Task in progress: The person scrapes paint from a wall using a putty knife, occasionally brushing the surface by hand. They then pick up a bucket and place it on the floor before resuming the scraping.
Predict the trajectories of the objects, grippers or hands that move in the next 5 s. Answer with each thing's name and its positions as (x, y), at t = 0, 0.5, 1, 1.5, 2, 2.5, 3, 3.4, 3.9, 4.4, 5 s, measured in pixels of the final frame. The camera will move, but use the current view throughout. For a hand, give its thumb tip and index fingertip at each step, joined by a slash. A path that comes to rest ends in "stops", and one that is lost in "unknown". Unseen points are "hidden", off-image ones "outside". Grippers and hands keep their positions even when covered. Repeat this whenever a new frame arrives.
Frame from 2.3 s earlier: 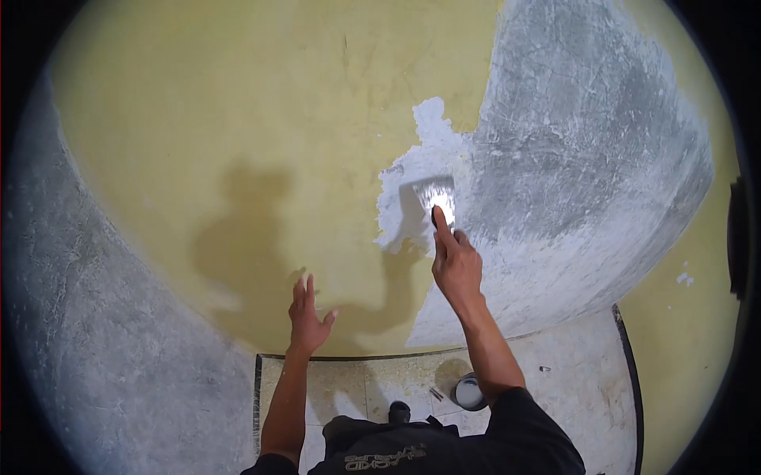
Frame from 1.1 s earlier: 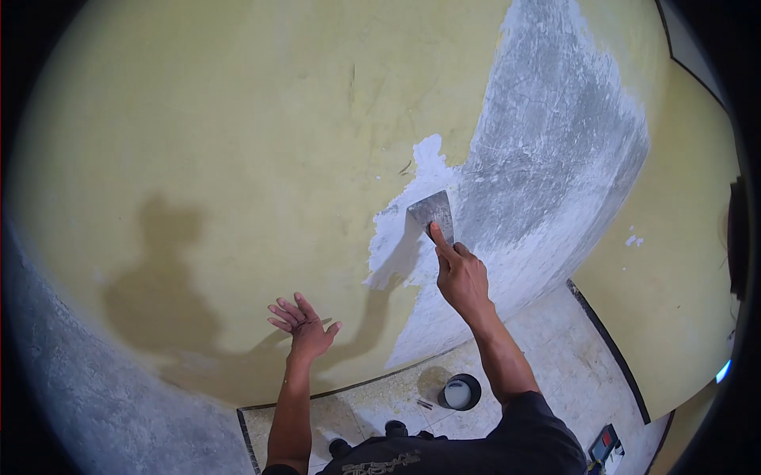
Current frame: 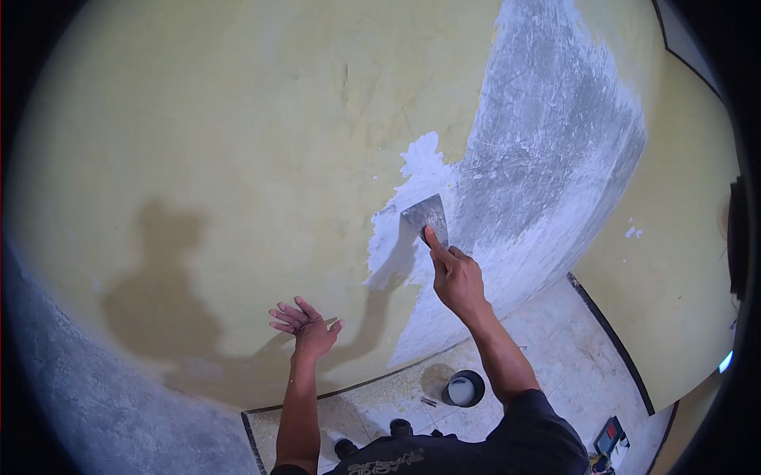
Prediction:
metal putty knife with dark handle: (429, 229) (429, 204) (432, 214) (416, 211) (414, 225) (417, 203) (426, 213) (417, 204) (418, 220) (404, 232) (402, 238)
right hand: (433, 252)/(423, 222) (445, 236)/(427, 208) (443, 242)/(425, 212) (434, 248)/(412, 213) (429, 257)/(408, 222) (434, 240)/(414, 205) (440, 248)/(417, 208) (440, 247)/(415, 206) (433, 255)/(412, 212) (419, 270)/(399, 230) (409, 268)/(393, 229)

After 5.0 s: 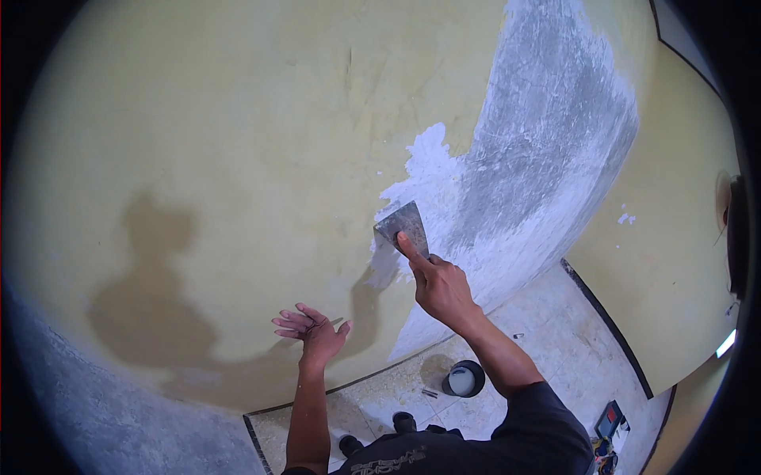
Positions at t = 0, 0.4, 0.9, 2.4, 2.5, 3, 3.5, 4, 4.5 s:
metal putty knife with dark handle: (407, 235) (406, 242) (402, 230) (456, 349) (455, 362) (466, 262) (470, 166) (468, 186) (472, 186)
left hand: (350, 323)/(291, 307) (350, 323)/(291, 306) (352, 322)/(290, 305) (390, 356)/(394, 335) (360, 404)/(347, 401) (339, 412)/(311, 395) (356, 425)/(336, 409) (361, 420)/(341, 404) (364, 421)/(346, 405)
right hand: (414, 266)/(398, 227) (414, 272)/(399, 236) (417, 268)/(396, 227) (466, 364)/(458, 340) (466, 373)/(456, 353) (470, 289)/(469, 263) (474, 203)/(475, 171) (471, 213)/(471, 181) (476, 212)/(470, 179)

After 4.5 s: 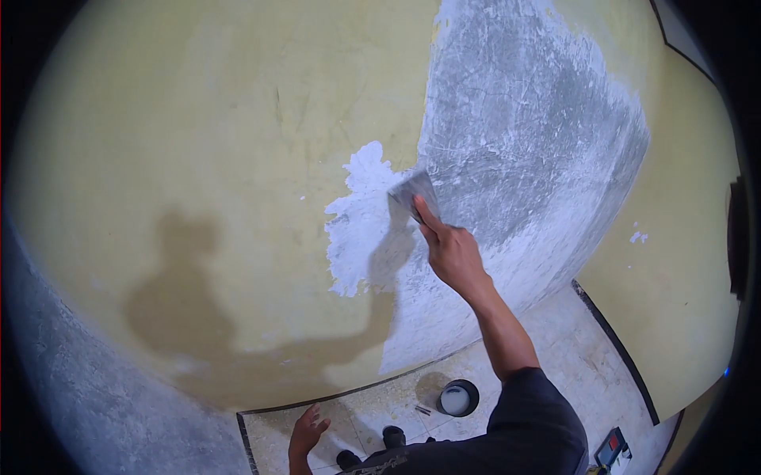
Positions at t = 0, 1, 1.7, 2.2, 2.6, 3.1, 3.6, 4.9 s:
metal putty knife with dark handle: (419, 199) (417, 197) (407, 192) (406, 192) (407, 198) (407, 212) (408, 175) (418, 194)
left hand: (329, 422)/(316, 405) (300, 256)/(265, 230) (302, 258)/(277, 232) (304, 259)/(286, 229) (271, 226)/(257, 190) stops
right hand: (424, 225)/(416, 193) (423, 227)/(421, 192) (407, 222)/(410, 185) (406, 223)/(407, 189) (409, 228)/(410, 191) (412, 228)/(413, 190) (408, 208)/(409, 174) (425, 215)/(417, 183)

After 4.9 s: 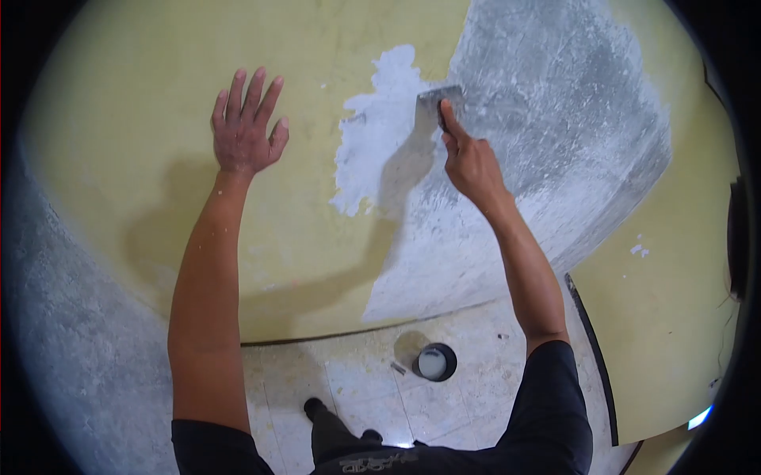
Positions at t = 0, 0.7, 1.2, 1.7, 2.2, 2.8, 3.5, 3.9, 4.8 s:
metal putty knife with dark handle: (444, 108) (436, 87) (438, 95) (428, 237) (418, 328) (447, 287) (479, 128) (458, 87) (468, 91)
left hand: (279, 116)/(279, 74) (279, 118)/(279, 78) (279, 118)/(279, 77) (280, 120)/(278, 78) (428, 121)/(434, 73) (451, 286)/(439, 263) (308, 156)/(294, 122) (280, 156)/(272, 122) (280, 157)/(271, 122)
right hand: (447, 131)/(444, 98) (433, 121)/(438, 82) (435, 117)/(440, 80) (420, 254)/(444, 228) (417, 343)/(420, 324) (452, 306)/(446, 276) (476, 135)/(494, 155) (463, 94)/(488, 117) (470, 94)/(491, 120)

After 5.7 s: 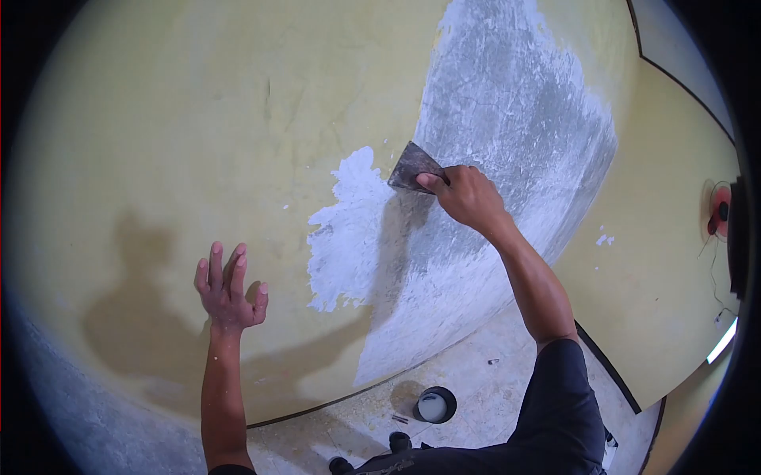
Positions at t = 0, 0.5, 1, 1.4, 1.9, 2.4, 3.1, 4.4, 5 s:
metal putty knife with dark handle: (420, 172) (431, 184) (431, 187) (416, 178) (394, 190) (423, 385) (383, 276) (343, 225) (350, 230)
left hand: (258, 283)/(241, 253) (261, 282)/(239, 252) (261, 282)/(240, 252) (263, 283)/(245, 254) (266, 285)/(249, 254) (365, 245)/(350, 196) (306, 412)/(289, 391) (310, 430)/(288, 402) (313, 408)/(291, 378)
right hand: (424, 179)/(447, 196) (430, 191)/(451, 204) (427, 190)/(450, 208) (422, 185)/(441, 200) (400, 206)/(418, 226) (422, 392)/(423, 391) (384, 289)/(398, 293) (346, 240)/(366, 245) (351, 248)/(368, 252)

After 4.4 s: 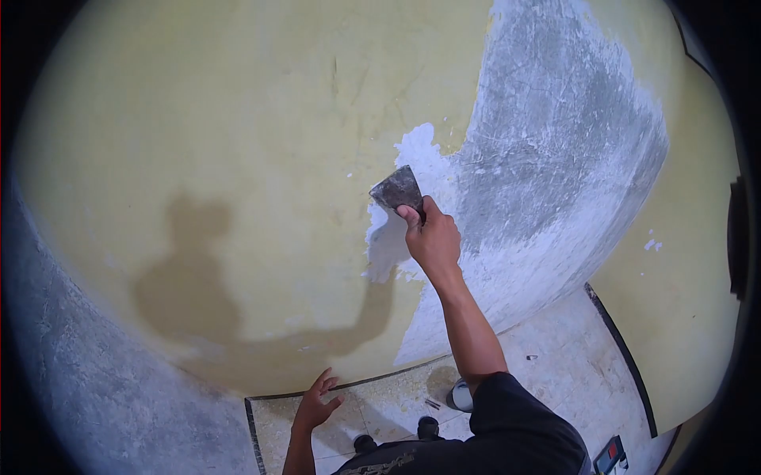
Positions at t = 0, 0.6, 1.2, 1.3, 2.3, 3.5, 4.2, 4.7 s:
metal putty knife with dark handle: (402, 197) (409, 203) (405, 204) (406, 207) (417, 207) (390, 216) (423, 360) (445, 310)
left hand: (345, 399)/(328, 369) (352, 376)/(335, 345) (365, 377)/(348, 341) (365, 379)/(347, 342) (359, 395)/(336, 360) (366, 402)/(345, 368) (410, 362)/(407, 350) (399, 361)/(384, 349)
right hand: (404, 211)/(423, 218) (409, 219)/(424, 225) (406, 218)/(421, 224) (404, 218)/(419, 224) (415, 214)/(431, 223) (394, 226)/(411, 228) (423, 368)/(425, 375) (449, 322)/(451, 322)

